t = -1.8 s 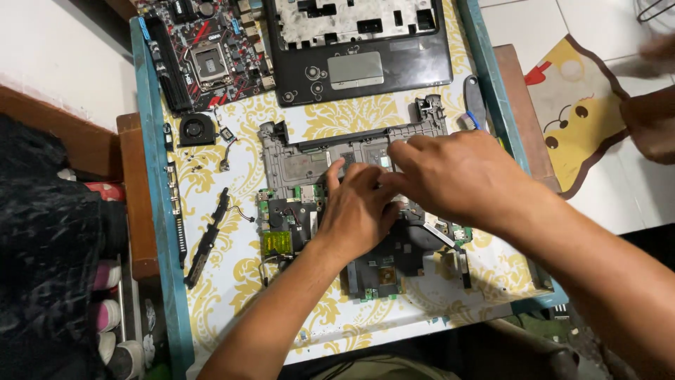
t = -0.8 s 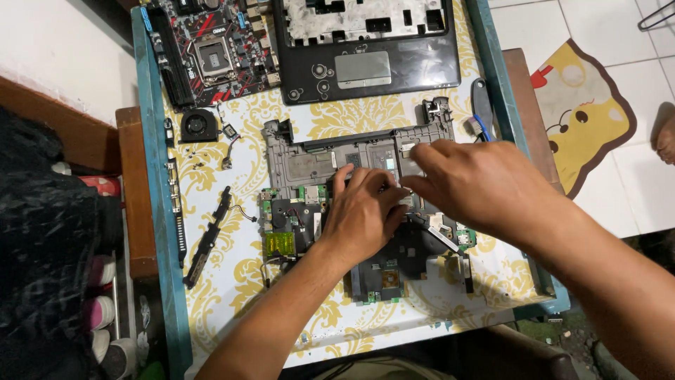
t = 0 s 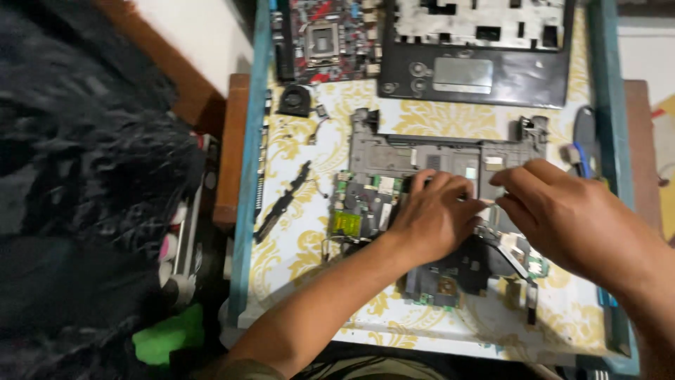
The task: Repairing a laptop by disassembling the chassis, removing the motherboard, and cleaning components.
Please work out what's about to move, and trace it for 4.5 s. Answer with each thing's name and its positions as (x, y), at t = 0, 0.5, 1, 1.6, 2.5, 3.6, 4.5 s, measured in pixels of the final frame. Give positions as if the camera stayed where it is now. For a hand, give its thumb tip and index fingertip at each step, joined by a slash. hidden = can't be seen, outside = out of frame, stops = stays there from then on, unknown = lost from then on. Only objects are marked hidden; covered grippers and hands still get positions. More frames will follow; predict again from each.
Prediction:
red-handled screwdriver: (498, 204) (530, 202) (569, 205) (580, 219) (583, 224) (582, 245) (529, 214)
left hand: (477, 219)/(486, 206) (476, 217)/(479, 209) (319, 129)/(329, 132) (274, 138)/(275, 137) (313, 141)/(316, 138) (463, 219)/(472, 211) (468, 213)/(478, 208)
right hand: (508, 204)/(502, 183) (521, 210)/(541, 173) (560, 204)/(598, 165) (592, 218)/(588, 207) (594, 228)/(599, 207) (586, 262)/(637, 247) (518, 221)/(534, 202)

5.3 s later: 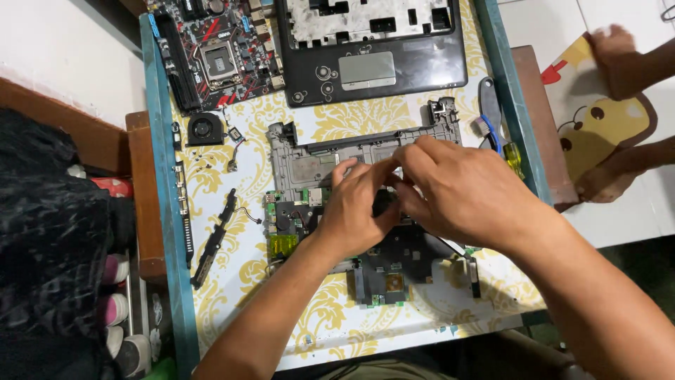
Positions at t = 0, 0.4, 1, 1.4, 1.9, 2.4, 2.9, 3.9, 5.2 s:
red-handled screwdriver: hidden hidden hidden (405, 178) (439, 175) (472, 191) (500, 199) (518, 176) (479, 189)
black and green laptop motherboard: (388, 245) (388, 245) (388, 245) (388, 245) (388, 245) (388, 245) (388, 245) (388, 245) (390, 229)
left hand: (399, 205)/(401, 163) (395, 219)/(398, 181) (396, 217)/(402, 190) (398, 217)/(406, 161) (378, 195)/(384, 171) (191, 159)/(197, 153) (195, 156)/(197, 155) (284, 217)/(286, 197) (319, 260)/(310, 190)
right hand: (407, 187)/(406, 167) (403, 186)/(405, 178) (382, 179)/(413, 167) (422, 182)/(416, 163) (444, 180)/(447, 151) (456, 197)/(464, 181) (500, 201)/(507, 190) (530, 177)/(532, 159) (476, 202)/(477, 180)

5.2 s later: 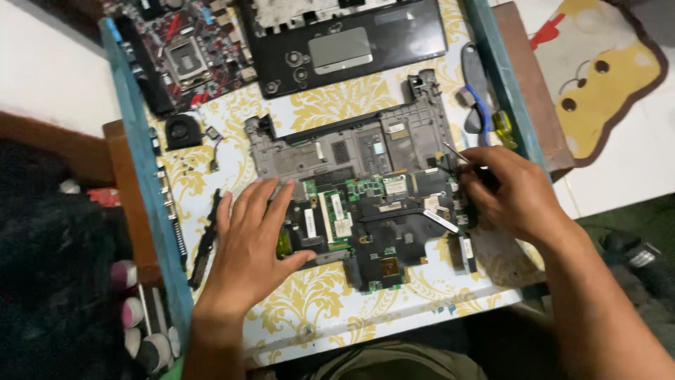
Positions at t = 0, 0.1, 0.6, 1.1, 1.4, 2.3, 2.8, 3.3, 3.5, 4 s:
red-handled screwdriver: (470, 167) (468, 165) (467, 164) (462, 161) stops
black and green laptop motherboard: (371, 220) (364, 221) (363, 221) (356, 224) (355, 227) (353, 231) (359, 222) stops
left hand: (309, 255)/(290, 186) (296, 257)/(273, 189) (295, 264)/(270, 196) (291, 264)/(268, 194) (289, 263)/(267, 194) (296, 252)/(290, 246) (165, 190)/(158, 185) (174, 188)/(171, 183) (172, 188)/(166, 186) (231, 233)/(229, 236)
right hand: (468, 181)/(467, 156) (468, 182)/(465, 154) (464, 179)/(467, 157) (459, 179)/(465, 157) (461, 181)/(467, 159) (459, 183)/(464, 162) stops

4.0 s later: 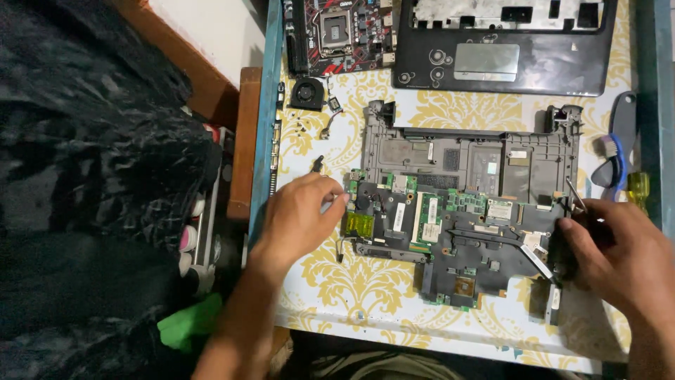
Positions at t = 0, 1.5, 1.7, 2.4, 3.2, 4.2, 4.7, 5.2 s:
red-handled screwdriver: (582, 204) (581, 210) (580, 215) (594, 211) (601, 211) (642, 198) (643, 192) (654, 183)
black and green laptop motherboard: (454, 232) (452, 232) (450, 235) (459, 232) (459, 235) (481, 225) (485, 221) (485, 219)
left hand: (341, 198)/(336, 200) (361, 197)/(344, 202) (359, 199)/(346, 201) (364, 199)/(353, 202) (359, 192)/(349, 208) (367, 215)/(369, 192) (367, 224)/(383, 181) (376, 213)/(383, 191)
right hand: (570, 227)/(588, 209) (568, 229)/(587, 217) (566, 230)/(582, 219) (578, 227)/(591, 218) (591, 229)/(597, 218) (620, 215)/(620, 203) (619, 208)/(624, 198) (630, 204)/(637, 193)

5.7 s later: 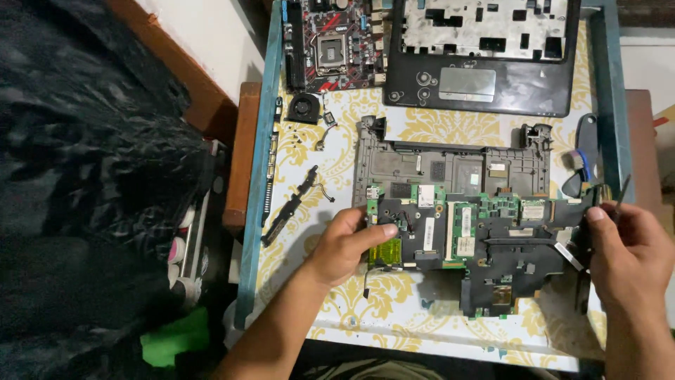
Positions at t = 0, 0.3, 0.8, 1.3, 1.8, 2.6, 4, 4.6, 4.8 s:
red-handled screwdriver: (619, 201) (642, 206) (654, 259) hidden hidden hidden (631, 216) hidden hidden
black and green laptop motherboard: (482, 237) (491, 236) (473, 203) (497, 180) (515, 181) (664, 199) (468, 202) (461, 198) (474, 194)
left hand: (387, 233)/(395, 224) (385, 238)/(399, 222) (365, 220)/(382, 201) (394, 236)/(405, 201) (407, 251)/(410, 207) (479, 260)/(504, 213) (363, 196)/(378, 175) (359, 195)/(359, 175) (360, 188)/(368, 169)
right hand: (599, 217)/(604, 209) (612, 219)/(618, 209) (618, 232)/(630, 243) (502, 256)/(559, 209) (526, 252)/(560, 207) (656, 254)/(667, 239) (589, 210)/(583, 195) (577, 196)/(581, 182) (629, 189)/(614, 176)

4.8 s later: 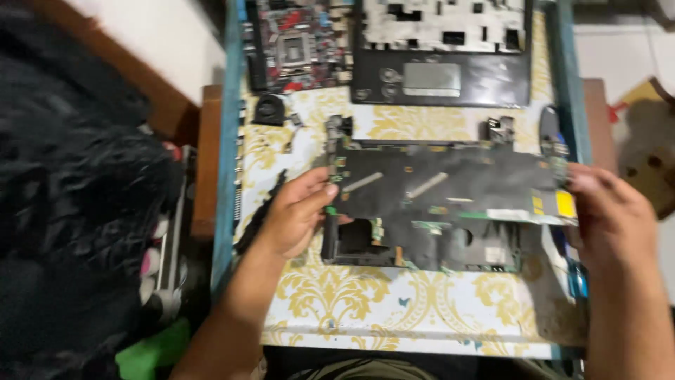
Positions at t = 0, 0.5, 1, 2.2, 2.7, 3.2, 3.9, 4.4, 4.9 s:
black and green laptop motherboard: (443, 195) (521, 161) (549, 154) (444, 230) stops
blue toothbrush: (559, 148) (559, 148) (559, 148) (559, 148) (578, 181) (471, 232) (522, 187) (564, 197) (547, 202)
short cable with connector: (290, 140) (290, 140) (304, 130) (383, 170) (404, 193) (414, 205) (389, 185) (378, 192) (389, 191)
left hand: (332, 193)/(340, 172) (391, 214)/(399, 184) (308, 132)/(297, 127) (382, 176)/(385, 170) (408, 198)/(409, 194) (415, 213)/(421, 208) (390, 192)/(394, 187) (384, 205)/(384, 195) (368, 204)/(376, 192)
right hand: (588, 183)/(575, 170) (579, 226)/(572, 202) (594, 260)/(591, 234) (528, 249)/(536, 233) (558, 203)/(574, 214) (459, 260)/(469, 248) (512, 226)/(521, 218) (535, 218)/(548, 207) (412, 191)/(409, 185)

